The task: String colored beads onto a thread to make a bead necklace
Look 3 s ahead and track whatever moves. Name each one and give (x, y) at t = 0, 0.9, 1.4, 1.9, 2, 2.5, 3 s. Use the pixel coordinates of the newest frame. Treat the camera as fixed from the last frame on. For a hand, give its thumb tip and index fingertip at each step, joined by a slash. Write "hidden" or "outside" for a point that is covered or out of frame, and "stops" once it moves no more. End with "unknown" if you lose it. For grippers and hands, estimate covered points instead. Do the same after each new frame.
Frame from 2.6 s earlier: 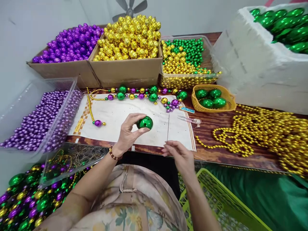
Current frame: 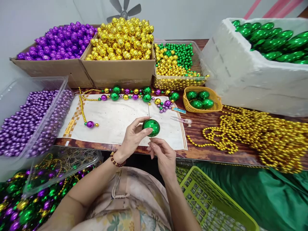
large shiny green bead: (151, 128) (165, 129) (169, 129) (167, 128) (165, 130) (161, 131) (160, 130)
long needle with thread: (150, 124) (165, 124) (169, 124) (166, 124) (163, 125) (159, 126) (159, 127)
small purple bead: hidden hidden hidden (158, 108) (155, 107) stops
left hand: (152, 129)/(150, 119) (149, 105)/(151, 104) (162, 112)/(162, 112) (159, 105)/(158, 107) (156, 104)/(156, 105) (152, 104)/(153, 104) (153, 104)/(154, 104)
right hand: (151, 142)/(150, 141) (165, 137)/(164, 139) (169, 137)/(168, 139) (168, 138)/(167, 139) (166, 139)/(166, 141) (164, 139)/(165, 142) (163, 139)/(163, 142)

